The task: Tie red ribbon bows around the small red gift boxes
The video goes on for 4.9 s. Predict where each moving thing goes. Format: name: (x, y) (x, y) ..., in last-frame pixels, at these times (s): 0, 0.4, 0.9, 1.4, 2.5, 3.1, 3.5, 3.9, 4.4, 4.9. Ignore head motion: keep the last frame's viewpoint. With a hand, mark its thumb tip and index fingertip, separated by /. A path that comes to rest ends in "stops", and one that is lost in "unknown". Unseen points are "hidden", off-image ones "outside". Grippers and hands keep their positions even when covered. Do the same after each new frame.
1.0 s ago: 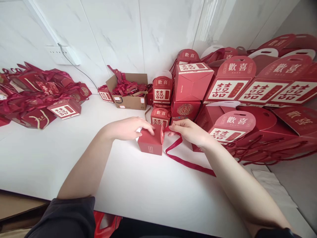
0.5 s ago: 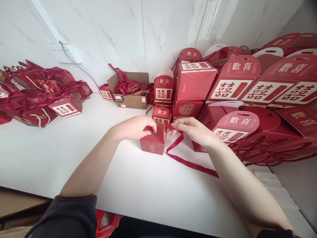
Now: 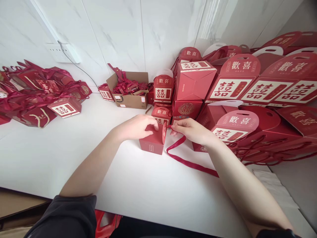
small red gift box: (153, 140) (153, 140) (152, 140) (152, 140) (160, 145) (161, 144) (161, 145) (161, 145) (161, 145) (164, 144)
red satin ribbon: (173, 146) (173, 146) (173, 147) (173, 146) (178, 146) (174, 148) (178, 148) (179, 149) (179, 149) (181, 150)
left hand: (152, 132)/(157, 132) (152, 132)/(157, 132) (152, 132)/(157, 133) (156, 131)/(162, 128) (158, 117)/(157, 123) (156, 128)/(159, 123) (156, 128)/(159, 124) (156, 129)/(159, 125) (157, 126)/(154, 130) unknown
right hand: (170, 126)/(172, 135) (171, 129)/(174, 138) (172, 127)/(179, 137) (169, 128)/(171, 137) (168, 121)/(168, 135) (164, 129)/(168, 139) (162, 129)/(164, 140) (163, 128)/(163, 138) (162, 129)/(162, 139) (185, 124)/(186, 132)

